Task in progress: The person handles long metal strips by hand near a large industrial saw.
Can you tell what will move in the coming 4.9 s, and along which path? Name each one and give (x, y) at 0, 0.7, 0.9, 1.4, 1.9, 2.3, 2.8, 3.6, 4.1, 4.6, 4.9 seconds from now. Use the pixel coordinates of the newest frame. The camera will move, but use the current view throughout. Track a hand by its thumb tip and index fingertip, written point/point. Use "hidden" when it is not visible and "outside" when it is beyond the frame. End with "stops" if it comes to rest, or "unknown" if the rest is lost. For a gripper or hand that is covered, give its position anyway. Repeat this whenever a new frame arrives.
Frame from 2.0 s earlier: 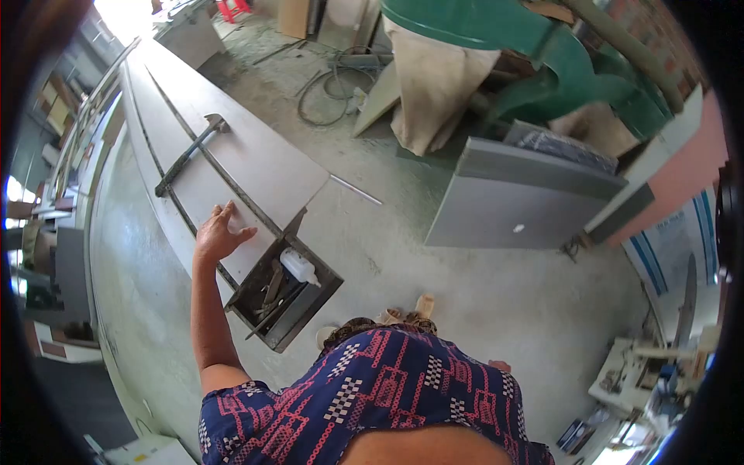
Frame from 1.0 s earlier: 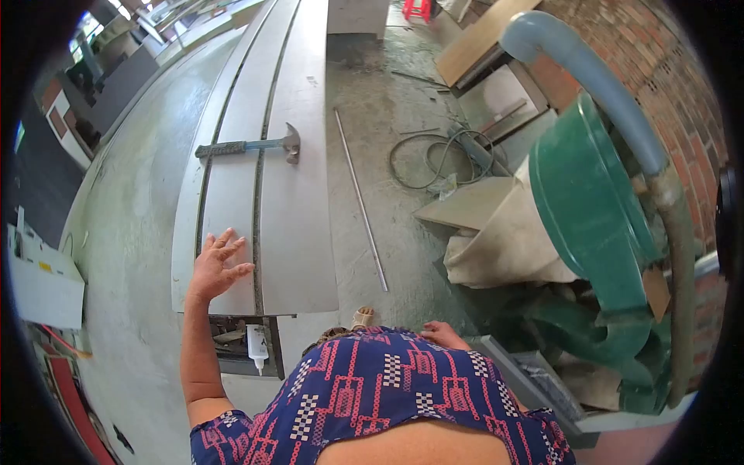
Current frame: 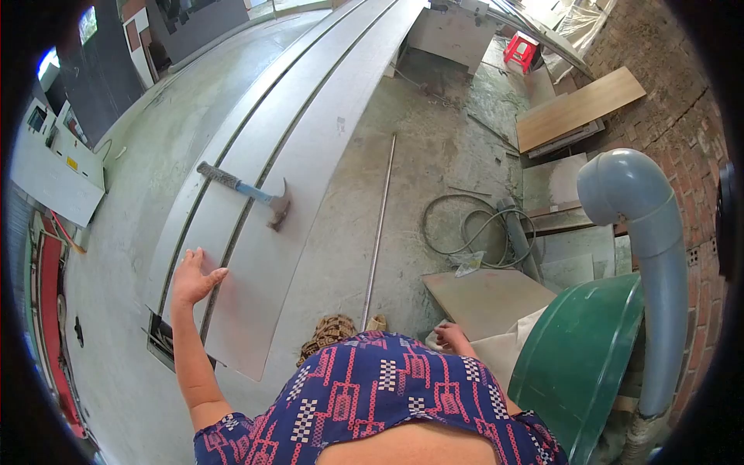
left hand: (228, 274)/(196, 249) (201, 235)/(186, 233) (185, 229)/(171, 227) (303, 68)/(273, 63) (384, 147)/(378, 147) (391, 133)/(383, 136) (430, 80)/(422, 78) (456, 59)/(448, 61) (478, 58)/(471, 61) (486, 51)/(478, 54) (488, 34)/(479, 35)
right hand: (434, 329)/(436, 330) (432, 239)/(437, 237) (433, 200)/(438, 201) (469, 174)/(473, 176) (499, 141)/(502, 147) (498, 124)/(498, 130) (513, 101)/(513, 106) (542, 31)/(545, 30) (545, 15)/(551, 14) (544, 11)/(546, 10) (545, 10)/(545, 9)

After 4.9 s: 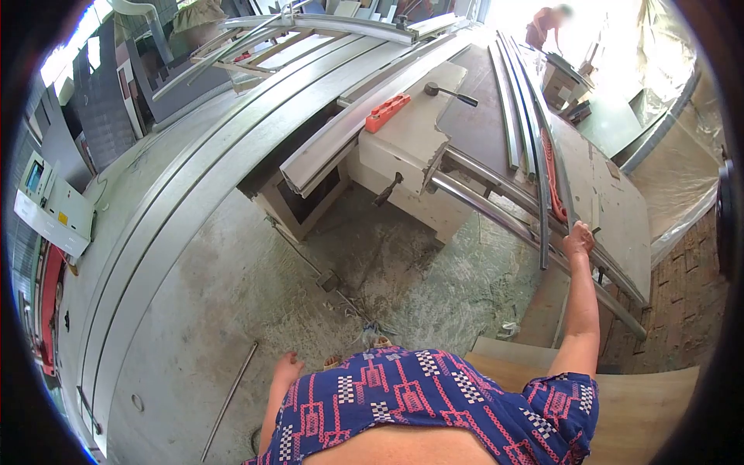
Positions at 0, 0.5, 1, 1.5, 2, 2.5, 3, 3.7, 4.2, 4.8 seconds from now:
long grey metal strip: (548, 128) (533, 130) (429, 130) (419, 102) (413, 170) (338, 204) (216, 249) (182, 294) (186, 301) (143, 328)
left hand: (303, 363)/(294, 354) (355, 309)/(355, 294) (338, 277)/(361, 269) (278, 353)/(297, 343) (225, 422)/(241, 393) (180, 423)/(176, 393) (116, 421)/(116, 414) (119, 457)/(128, 457) (118, 459)/(127, 461) (141, 412)/(144, 401)
right hand: (572, 237)/(578, 228) (528, 191)/(530, 195) (328, 300)/(328, 302) (471, 118)/(450, 133) (458, 105)/(454, 115) (417, 111)/(415, 119) (205, 193)/(224, 188) (119, 328)/(127, 324) (126, 334)/(133, 332) (123, 343)/(131, 338)

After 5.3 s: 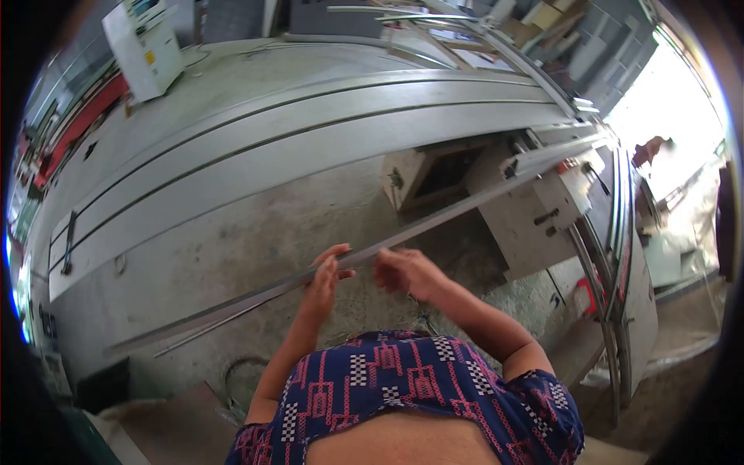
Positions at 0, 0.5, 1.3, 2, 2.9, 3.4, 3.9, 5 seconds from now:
long grey metal strip: (378, 248) (454, 213) (462, 206) (473, 202) (478, 201) (483, 196) (493, 191) (496, 194)
left hand: (332, 259)/(342, 244) (305, 269)/(322, 261) (298, 273)/(308, 263) (364, 265)/(358, 247) (403, 244)/(400, 230) (414, 237)/(410, 224) (352, 279)/(337, 248) (394, 247)/(391, 236)
right hand: (385, 249)/(379, 259) (509, 176)/(527, 181) (503, 178)/(520, 180) (519, 168)/(534, 172) (518, 170)/(541, 172) (517, 171)/(534, 167) (524, 170)/(537, 166) (521, 168)/(545, 167)

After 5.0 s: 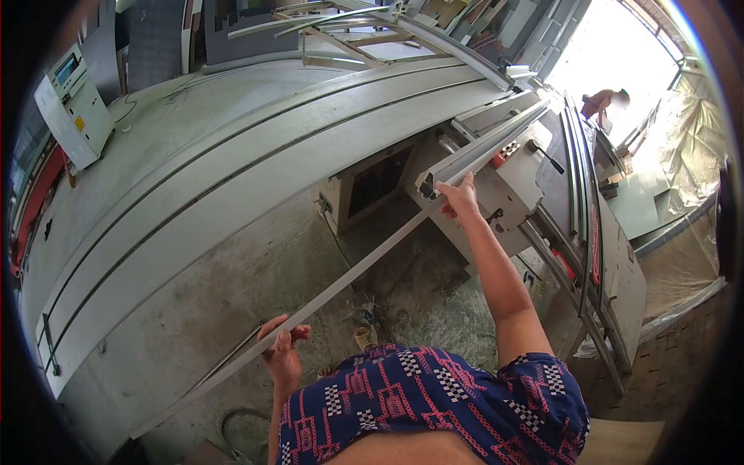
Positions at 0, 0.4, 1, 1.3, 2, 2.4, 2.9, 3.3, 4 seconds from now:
long grey metal strip: (401, 234) (406, 229) (370, 255) (338, 267) (359, 238) (410, 202) (418, 204) (425, 196) (429, 191)
left hand: (284, 331)/(284, 316) (310, 320)/(304, 298) (249, 353)/(247, 331) (237, 354)/(241, 337) (226, 328)/(229, 313) (238, 325)/(237, 308) (283, 309)/(282, 292) (296, 292)/(297, 277) (317, 279)/(317, 264)
right hand: (437, 184)/(472, 172) (449, 180)/(468, 167) (454, 176)/(466, 161) (459, 165)/(458, 163) (460, 160)/(465, 158) (446, 167)/(475, 155) (441, 169)/(472, 159) (456, 162)/(482, 153) (464, 156)/(488, 148)

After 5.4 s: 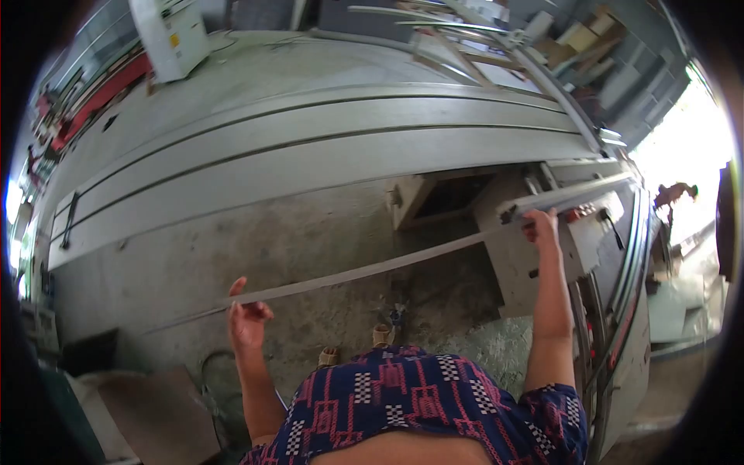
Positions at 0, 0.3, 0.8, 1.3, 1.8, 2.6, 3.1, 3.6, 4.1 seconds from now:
long grey metal strip: (500, 231) (516, 226) (518, 228) (530, 221) (534, 221) (545, 217) (555, 215) (563, 211) (565, 210)
left hand: (232, 304)/(241, 280) (243, 295)/(253, 286) (320, 285)/(324, 272) (407, 262)/(408, 251) (407, 265)/(408, 249) (419, 273)/(418, 260) (437, 268)/(434, 258) (446, 265)/(442, 257) (463, 257)/(451, 256)
right hand: (529, 214)/(550, 208) (528, 215)/(553, 210) (533, 215)/(551, 213) (525, 214)/(550, 217) (524, 216)/(545, 214) (538, 212)/(554, 212) (546, 208)/(568, 210) (550, 205)/(571, 207) (557, 202)/(576, 204)

